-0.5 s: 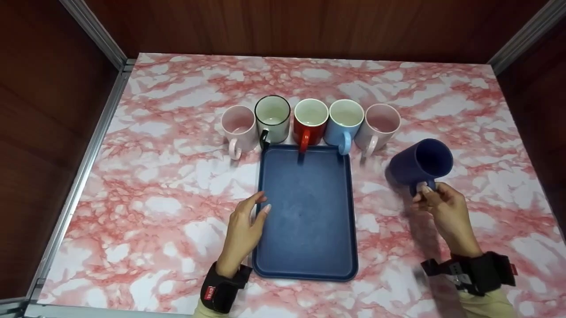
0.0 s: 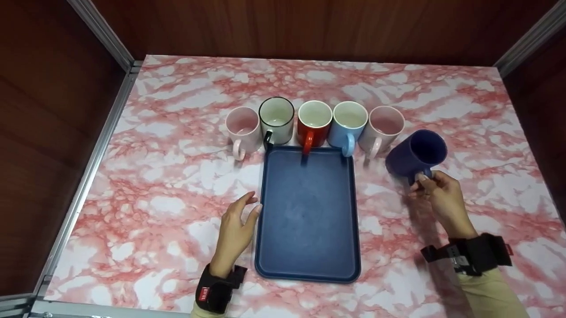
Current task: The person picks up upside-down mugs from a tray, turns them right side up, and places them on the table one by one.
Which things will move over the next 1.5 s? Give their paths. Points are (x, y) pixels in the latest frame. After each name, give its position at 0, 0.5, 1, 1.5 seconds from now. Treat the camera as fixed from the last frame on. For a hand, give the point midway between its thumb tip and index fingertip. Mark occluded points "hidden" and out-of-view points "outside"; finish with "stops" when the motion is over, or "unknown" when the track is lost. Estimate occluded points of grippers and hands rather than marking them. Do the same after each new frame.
dark blue mug: (417, 155) (413, 149) (416, 139) (416, 132)
left hand: (262, 197) (262, 198) (270, 197) (298, 199)
right hand: (423, 174) (418, 167) (421, 156) (418, 147)

